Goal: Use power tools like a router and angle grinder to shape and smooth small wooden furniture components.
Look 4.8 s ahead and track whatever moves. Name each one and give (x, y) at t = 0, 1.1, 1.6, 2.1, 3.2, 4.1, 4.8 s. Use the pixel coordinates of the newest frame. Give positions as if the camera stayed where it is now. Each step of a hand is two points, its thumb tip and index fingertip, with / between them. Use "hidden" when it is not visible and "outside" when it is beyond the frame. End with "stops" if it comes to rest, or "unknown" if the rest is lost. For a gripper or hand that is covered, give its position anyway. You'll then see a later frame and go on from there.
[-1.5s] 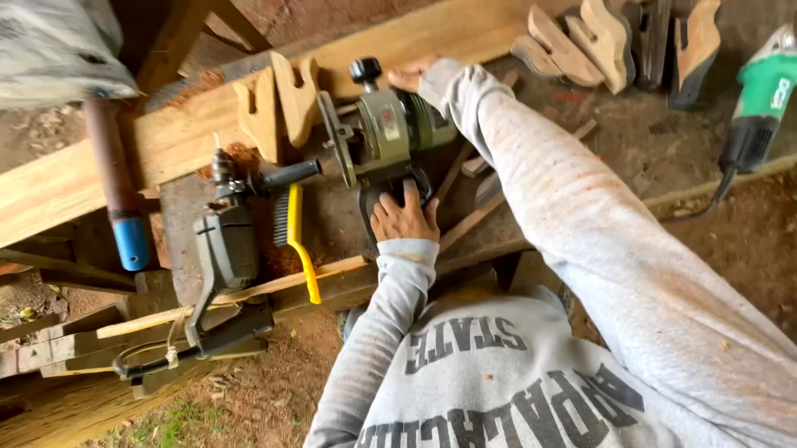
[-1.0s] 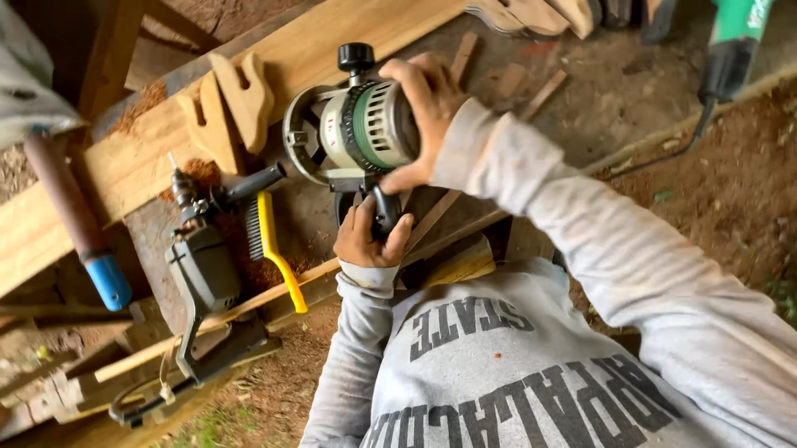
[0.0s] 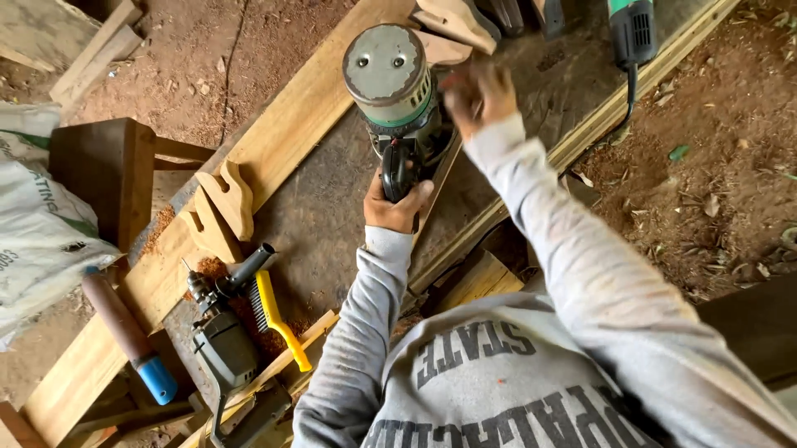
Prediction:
green and silver router: (396, 106) (405, 101) (410, 98) (418, 93) (432, 92) (416, 96) (395, 105)
left hand: (427, 189)/(407, 167) (414, 191)/(415, 182) (414, 190)/(414, 179) (415, 186)/(414, 175) (417, 188)/(417, 177) (411, 192)/(410, 179) (392, 201)/(389, 185)
right hand: (449, 97)/(455, 87) (460, 129)/(465, 115) (462, 131)/(467, 120) (466, 130)/(472, 121) (477, 135)/(482, 128) (466, 137)/(473, 127) (448, 148)/(459, 135)

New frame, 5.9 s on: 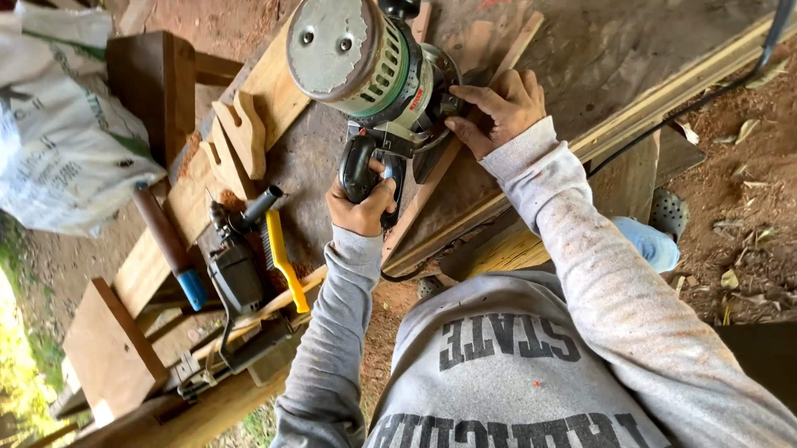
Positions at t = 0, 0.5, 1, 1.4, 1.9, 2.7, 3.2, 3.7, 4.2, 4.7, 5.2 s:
green and silver router: (374, 81) (369, 99) (367, 109) (371, 117) (364, 115) (357, 116) (319, 114) (288, 132) (299, 142) (306, 142) (304, 118)
two-tone notched wooden piece: hidden hidden hidden (471, 96) (476, 89) (471, 93) (441, 133) (458, 143) (445, 106) (452, 122) (414, 172)
left hand: (387, 188)/(380, 171) (389, 205)/(380, 189) (392, 210)/(385, 199) (396, 211)/(386, 196) (399, 214)/(393, 201) (401, 215)/(390, 202) (359, 193)/(342, 189) (323, 191)/(305, 185) (332, 193)/(320, 186) (344, 201)/(328, 194) (359, 183)/(336, 174)
right hand: (449, 119)/(456, 90) (444, 139)/(454, 104) (449, 142)/(452, 106) (443, 150)/(449, 112) (445, 149)/(444, 102) (440, 149)/(436, 102) (428, 161)/(456, 77) (484, 137)/(472, 93) (456, 124)/(452, 71) (453, 121)/(464, 60) (422, 169)/(420, 144)

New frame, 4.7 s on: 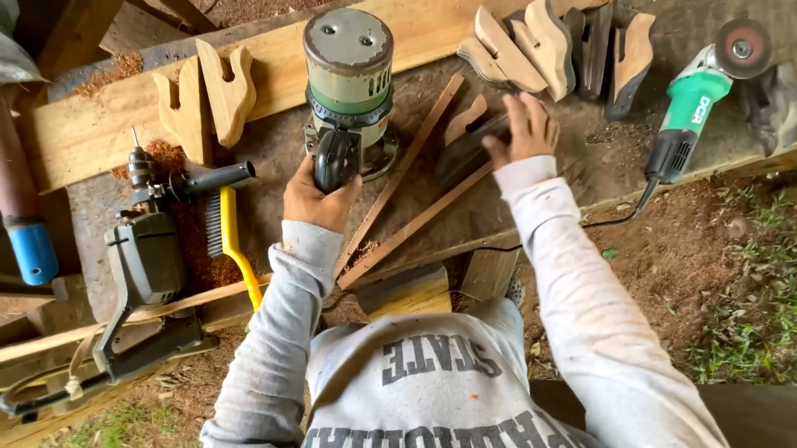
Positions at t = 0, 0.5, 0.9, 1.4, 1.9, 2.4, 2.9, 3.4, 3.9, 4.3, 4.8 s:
green and silver router: (350, 97) (364, 72) (380, 76) (398, 78) (398, 83) (406, 83) (410, 82) (412, 88) (417, 86) (419, 90) (408, 94)
two-tone notched wooden piece: (473, 139) (430, 171) (443, 156) (462, 137) hidden hidden hidden hidden hidden hidden hidden
left hand: (367, 175)/(349, 161) (393, 162)/(373, 144) (400, 165)/(389, 152) (399, 184)/(394, 170) (398, 189)/(400, 176) (393, 194)/(397, 177) (393, 193)/(396, 176) (396, 194)/(397, 179) (401, 193)/(402, 179) (402, 201)/(405, 183) (393, 206)/(395, 188)
right hand: (479, 139)/(502, 92) (440, 171)/(443, 147) (444, 156)/(484, 100) (435, 156)/(477, 90) (435, 155)/(448, 115) (452, 139)/(458, 121) (455, 133)/(463, 119) (463, 133)/(468, 122) (466, 131)/(473, 120) (465, 136)/(471, 128) (456, 144)/(462, 130)

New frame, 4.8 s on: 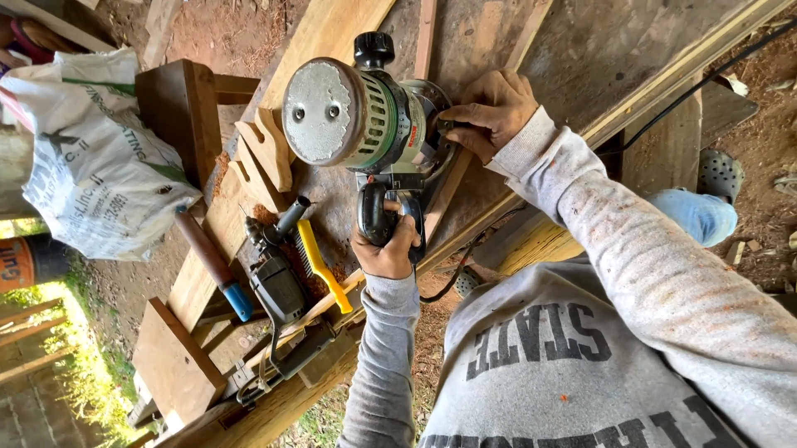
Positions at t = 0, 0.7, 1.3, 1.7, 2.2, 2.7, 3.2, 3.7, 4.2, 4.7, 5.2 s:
green and silver router: (365, 122) (363, 145) (373, 161) (376, 178) (384, 195) (389, 204) (394, 207) (397, 208) (395, 211) (377, 170) (318, 124)
two-tone notched wooden piece: hidden (446, 105) (449, 104) (448, 107) (453, 105) (462, 103) (465, 102) (466, 102) (465, 104) (474, 109) (426, 149)
left hand: (407, 225)/(397, 211) (414, 242)/(401, 225) (424, 256)/(411, 240) (434, 264)/(420, 248) (453, 272)/(438, 260) (465, 273)/(443, 262) (472, 276)/(450, 265) (474, 278)/(453, 267) (475, 279)/(455, 270) (431, 260)/(391, 230) (334, 185)/(322, 179)
right hand: (447, 133)/(444, 116) (450, 142)/(442, 128) (454, 156)/(451, 139) (456, 169)/(452, 150) (460, 166)/(454, 153) (468, 168)/(459, 154) (471, 169)/(462, 156) (472, 174)/(463, 160) (470, 174)/(463, 160) (479, 153)/(466, 110) (431, 148)/(440, 99)

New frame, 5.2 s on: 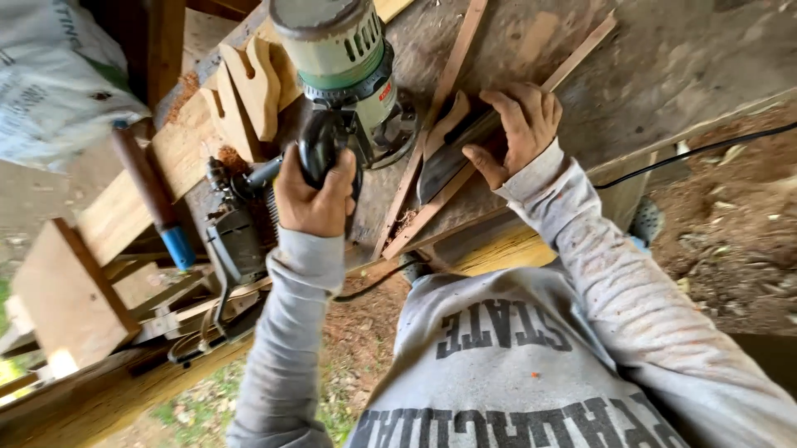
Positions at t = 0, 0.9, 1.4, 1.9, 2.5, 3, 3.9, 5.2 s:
green and silver router: (346, 81) (274, 54) (302, 32) outside (302, 19) (323, 33) (306, 50) (292, 107)
two-tone notched wooden piece: (455, 143) (448, 141) (678, 170) (739, 209) outside outside hidden hidden
dark notched wooden piece: hidden hidden outside outside outside outside outside (374, 183)
left hand: (349, 159)/(334, 147) (267, 108)/(261, 74) (277, 82)/(274, 80) (277, 48)/(270, 44) (271, 76)/(269, 73) (293, 87)/(291, 67) (286, 109)/(275, 67) (341, 145)/(325, 148)
right hand: (463, 144)/(483, 93) (471, 186)/(486, 136) (760, 139)/(767, 82) outside outside outside outside (409, 186)/(418, 116)

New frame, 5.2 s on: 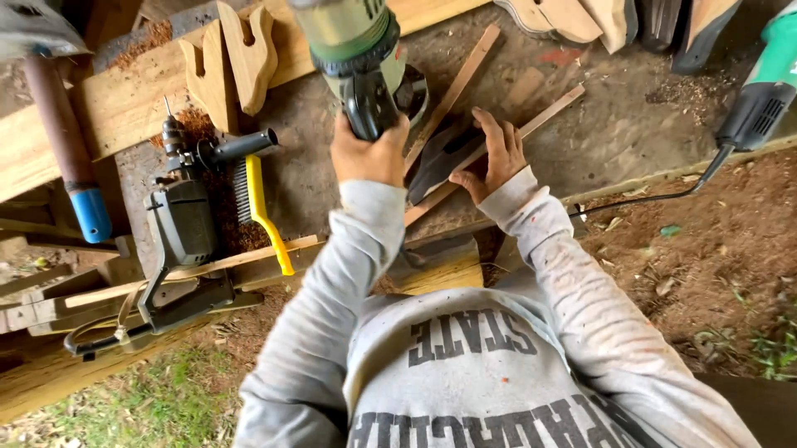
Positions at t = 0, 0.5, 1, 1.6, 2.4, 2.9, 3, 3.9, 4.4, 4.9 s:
green and silver router: (359, 56) (408, 70) (438, 65) (445, 78) (455, 75) (454, 82) (455, 82) (455, 84) (458, 86) (436, 104)
dark notched wooden piece: (445, 156) (491, 143) (506, 133) hidden hidden hidden hidden hidden hidden hidden
left hand: (399, 112)/(377, 112) (436, 161)/(423, 160) (441, 167)/(431, 159) (440, 186)/(438, 174) (445, 188)/(446, 175) (451, 198)/(451, 187) (452, 199)/(452, 187) (448, 202)/(449, 187) (452, 202)/(450, 189) (439, 216)/(436, 204)
right hand: (442, 175)/(475, 106) (450, 165)/(511, 80) (478, 148)/(499, 83) (484, 138)/(501, 106) (498, 129)/(502, 115) (502, 126)/(500, 111) (501, 128)/(498, 112) (501, 131)/(505, 117) (501, 136)/(508, 120) (492, 143)/(503, 129)

